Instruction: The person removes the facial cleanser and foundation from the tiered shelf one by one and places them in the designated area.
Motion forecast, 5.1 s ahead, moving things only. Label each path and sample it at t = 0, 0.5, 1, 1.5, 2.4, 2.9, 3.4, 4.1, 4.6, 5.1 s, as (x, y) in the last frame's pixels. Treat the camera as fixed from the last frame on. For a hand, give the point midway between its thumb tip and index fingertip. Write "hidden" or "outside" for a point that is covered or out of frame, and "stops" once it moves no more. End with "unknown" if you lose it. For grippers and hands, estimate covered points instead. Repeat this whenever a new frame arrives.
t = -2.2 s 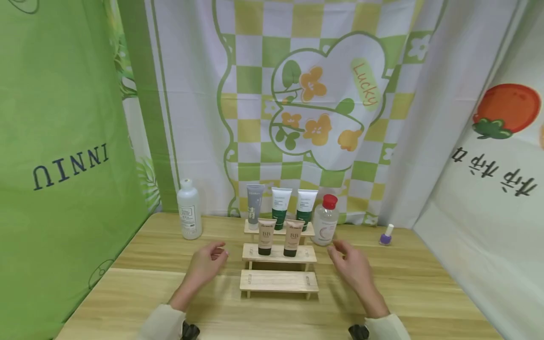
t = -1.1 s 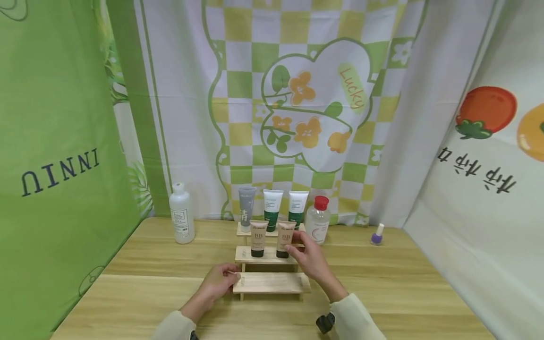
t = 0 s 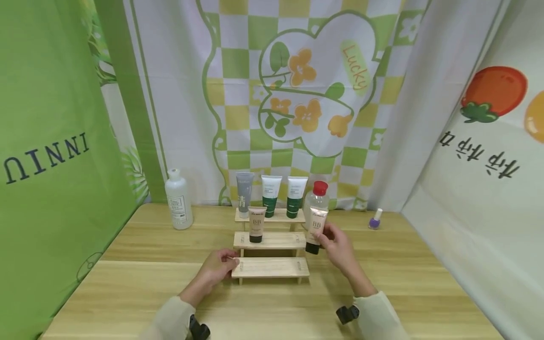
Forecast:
beige BB cream tube with black cap: (315, 231) (319, 263) (316, 269) stops
beige BB cream tube with black cap: (257, 225) (257, 225) (257, 225) (257, 225) (257, 225) (259, 226) (285, 233) (340, 251) (339, 266) (337, 267)
right hand: (319, 230) (323, 259) (324, 249) (275, 223) (261, 224) (263, 226) (289, 234) (342, 250) (342, 265) (341, 266)

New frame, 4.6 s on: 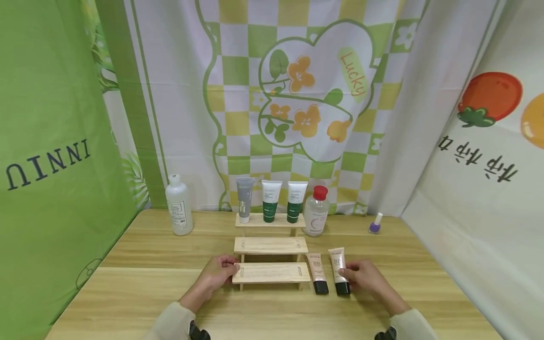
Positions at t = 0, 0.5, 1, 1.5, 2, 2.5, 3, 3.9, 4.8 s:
white and green cleanser tube: (295, 201) (295, 201) (295, 201) (295, 201) (295, 201) (295, 201) (295, 201) (338, 217) (358, 268)
right hand: (343, 269) (342, 270) (344, 272) (345, 272) (338, 239) (302, 203) (299, 199) (341, 216) (361, 264)

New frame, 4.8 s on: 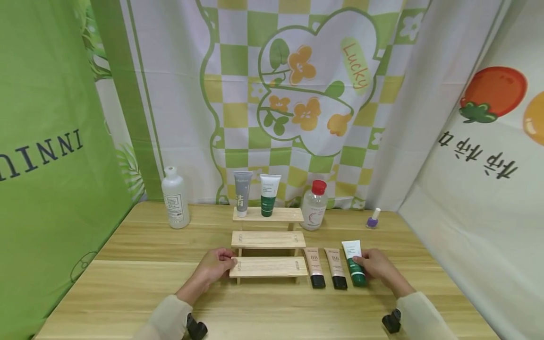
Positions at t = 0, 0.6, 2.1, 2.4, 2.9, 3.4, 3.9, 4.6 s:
white and green cleanser tube: (355, 263) (354, 264) (352, 266) (343, 265) stops
white and green cleanser tube: (269, 195) (269, 195) (269, 195) (269, 195) (269, 195) (269, 195) (269, 196) (285, 189)
right hand: (358, 259) (358, 261) (360, 261) (357, 233) (311, 199) (275, 195) (271, 197) (288, 191)

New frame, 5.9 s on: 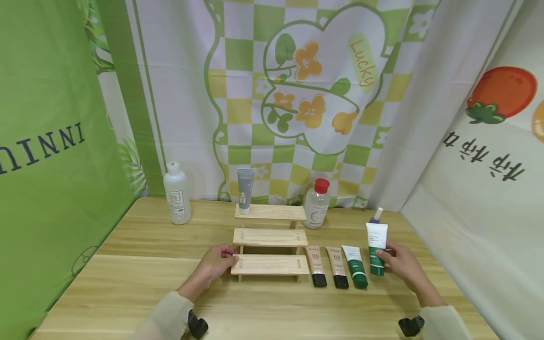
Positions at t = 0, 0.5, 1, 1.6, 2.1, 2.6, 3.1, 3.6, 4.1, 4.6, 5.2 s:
white and green cleanser tube: (377, 249) (375, 261) stops
right hand: (379, 247) (378, 259) (378, 262) (378, 263) (380, 263) (382, 263) (384, 252) (324, 209) (267, 197) (253, 197) (248, 198)

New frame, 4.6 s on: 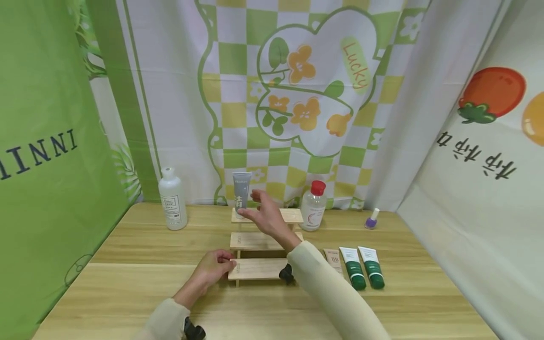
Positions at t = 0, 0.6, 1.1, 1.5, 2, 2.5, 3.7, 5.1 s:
gray cleanser tube: (241, 192) (241, 193) (256, 191) (300, 203) (352, 227) (391, 247) (387, 263) (389, 267)
right hand: (249, 200) (244, 201) (257, 202) (300, 215) (351, 238) (391, 252) (391, 266) (393, 266)

